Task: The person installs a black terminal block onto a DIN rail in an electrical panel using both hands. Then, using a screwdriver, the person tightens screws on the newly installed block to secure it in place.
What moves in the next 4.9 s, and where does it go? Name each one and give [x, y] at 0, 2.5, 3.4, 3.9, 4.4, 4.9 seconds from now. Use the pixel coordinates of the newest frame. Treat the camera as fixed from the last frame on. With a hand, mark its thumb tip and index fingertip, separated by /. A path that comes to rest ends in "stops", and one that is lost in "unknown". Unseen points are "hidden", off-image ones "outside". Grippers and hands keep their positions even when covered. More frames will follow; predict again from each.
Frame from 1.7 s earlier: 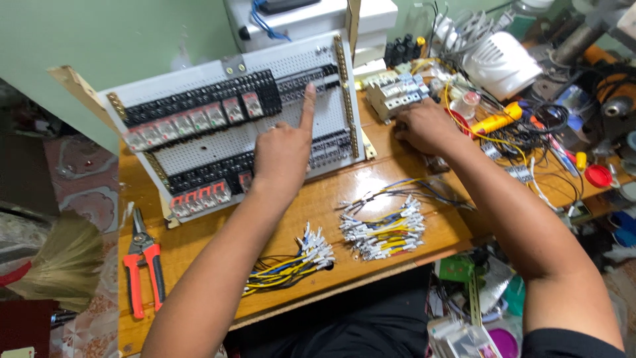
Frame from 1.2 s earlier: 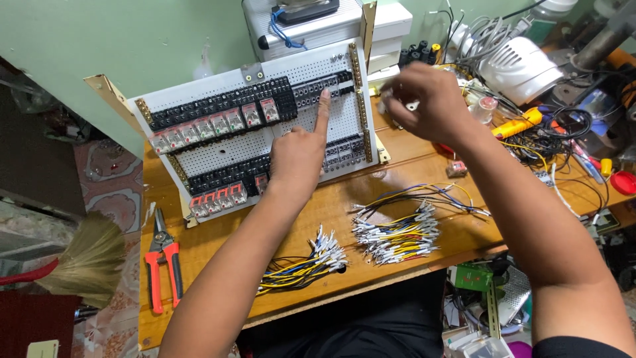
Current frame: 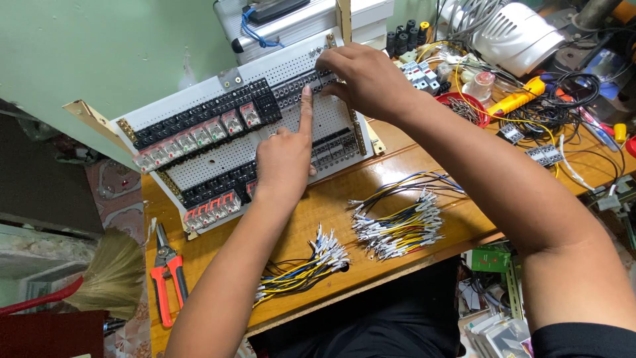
left hand: [313, 167]/[308, 90] [159, 283]/[155, 234] [174, 159]/[162, 138] [163, 160]/[163, 143] [172, 160]/[157, 149] [176, 164]/[157, 150]
right hand: [325, 89]/[324, 69] [292, 111]/[285, 82] [253, 126]/[237, 107] [298, 135]/[275, 92] [525, 176]/[524, 149] [529, 182]/[534, 176]

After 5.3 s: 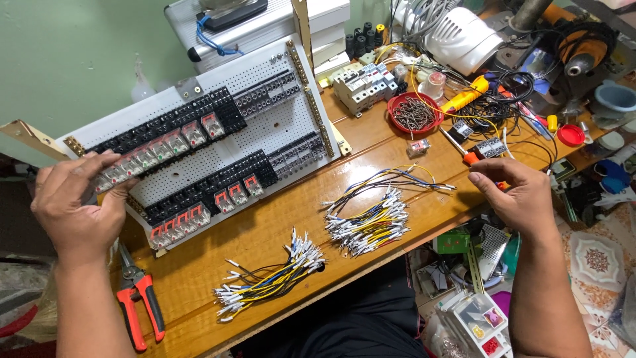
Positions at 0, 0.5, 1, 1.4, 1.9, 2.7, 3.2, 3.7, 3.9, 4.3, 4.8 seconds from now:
left hand: [140, 173]/[113, 156] [139, 171]/[114, 157] [140, 171]/[114, 156] [140, 170]/[114, 155] [139, 167]/[114, 156] [178, 263]/[147, 234] unknown
right hand: [472, 176]/[473, 168] [468, 185]/[469, 176] [473, 193]/[473, 184] [477, 196]/[477, 188] [474, 199]/[474, 189] [431, 148]/[424, 130] [433, 147]/[430, 131] [429, 151]/[429, 137] [431, 152]/[430, 137] [421, 152]/[422, 132] [476, 162]/[480, 159]

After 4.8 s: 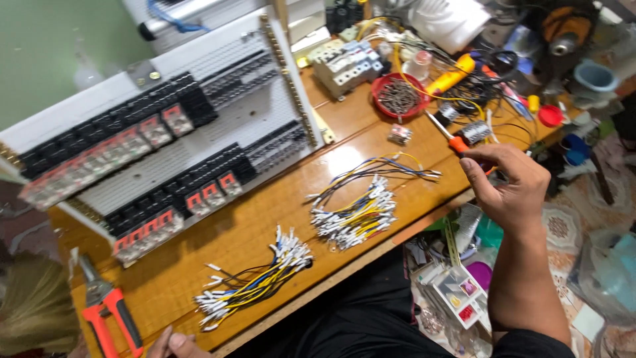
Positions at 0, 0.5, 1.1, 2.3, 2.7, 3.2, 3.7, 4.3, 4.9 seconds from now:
left hand: [174, 332]/[170, 326] [167, 328]/[161, 325] [177, 327]/[173, 322] [180, 329]/[178, 322] [179, 330]/[179, 322] [175, 338]/[176, 333] outside/[163, 349] outside/[163, 349] [171, 347]/[172, 339]
right hand: [463, 156]/[467, 153] [474, 163]/[483, 152] [456, 166]/[463, 158] [295, 152]/[289, 119] [295, 153]/[291, 129] [300, 149]/[292, 126] [303, 146]/[296, 122] [299, 150]/[293, 124] [299, 151]/[294, 129]

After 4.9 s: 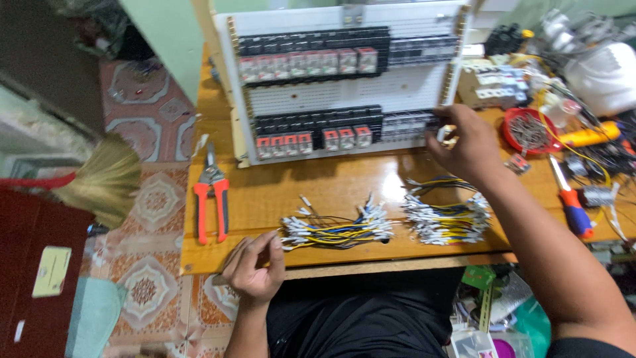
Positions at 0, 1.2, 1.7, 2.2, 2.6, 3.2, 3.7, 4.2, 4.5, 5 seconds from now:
red-handled wire cutters: [211, 188] [211, 188] [211, 188] [213, 181] [214, 169] stops
left hand: [274, 238]/[273, 233] [275, 231]/[271, 227] [262, 231]/[263, 227] [230, 201]/[199, 174] [253, 182]/[234, 165] [345, 252]/[337, 225] [334, 251]/[326, 226] [333, 246]/[324, 229] [344, 258]/[329, 225] [318, 242]/[304, 227]
right hand: [427, 135]/[434, 113] [420, 141]/[433, 120] [454, 160]/[458, 122] [514, 240]/[511, 209] [504, 254]/[504, 229] [460, 277]/[458, 261] [354, 245]/[350, 229] [355, 240]/[351, 231] [399, 248]/[402, 228] [578, 218]/[600, 205]

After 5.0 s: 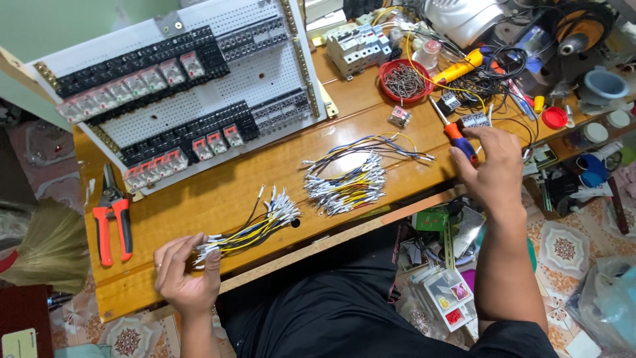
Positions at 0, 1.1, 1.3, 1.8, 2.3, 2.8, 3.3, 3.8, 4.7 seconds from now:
orange and blue screwdriver: [453, 132] [329, 141] [325, 137] [321, 132] [320, 129] [318, 120] [320, 128] [305, 137] [301, 129]
left hand: [215, 249]/[201, 238] [296, 114]/[286, 94] [296, 115]/[286, 94] [296, 115]/[286, 95] [297, 115]/[286, 95] [297, 114]/[287, 94] [301, 112]/[285, 100] [291, 101]/[281, 102] [300, 98]/[279, 99]
right hand: [453, 149]/[466, 132] [338, 163]/[335, 152] [334, 159]/[328, 151] [330, 155]/[320, 148] [329, 151]/[323, 140] [320, 137]/[319, 126] [325, 150]/[321, 145] [312, 158]/[305, 153] [304, 150]/[304, 142]

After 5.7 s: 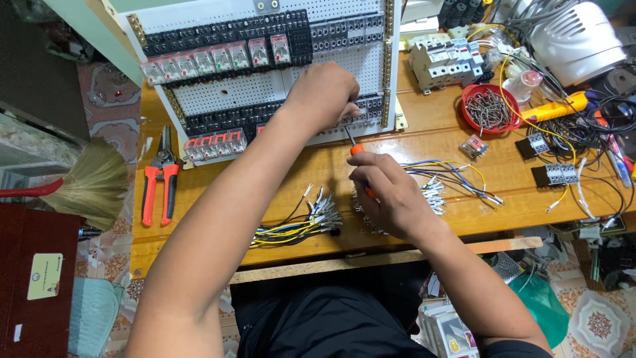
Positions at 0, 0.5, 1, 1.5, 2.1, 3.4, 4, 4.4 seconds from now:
orange and blue screwdriver: [358, 151] [356, 147] [352, 156] [337, 161] [337, 149] [397, 65] [391, 74] [377, 76]
left hand: [361, 115]/[346, 106] [356, 111]/[347, 105] [360, 111]/[345, 105] [348, 118]/[333, 108] [339, 105]/[329, 109] [378, 29]/[368, 16] [375, 25]/[366, 22] [372, 19]/[366, 13]
right hand: [360, 181]/[355, 178] [358, 176]/[356, 172] [360, 183]/[356, 182] [343, 187]/[337, 190] [341, 175]/[340, 171] [399, 94]/[400, 94] [397, 98]/[397, 94] [378, 105]/[379, 106]

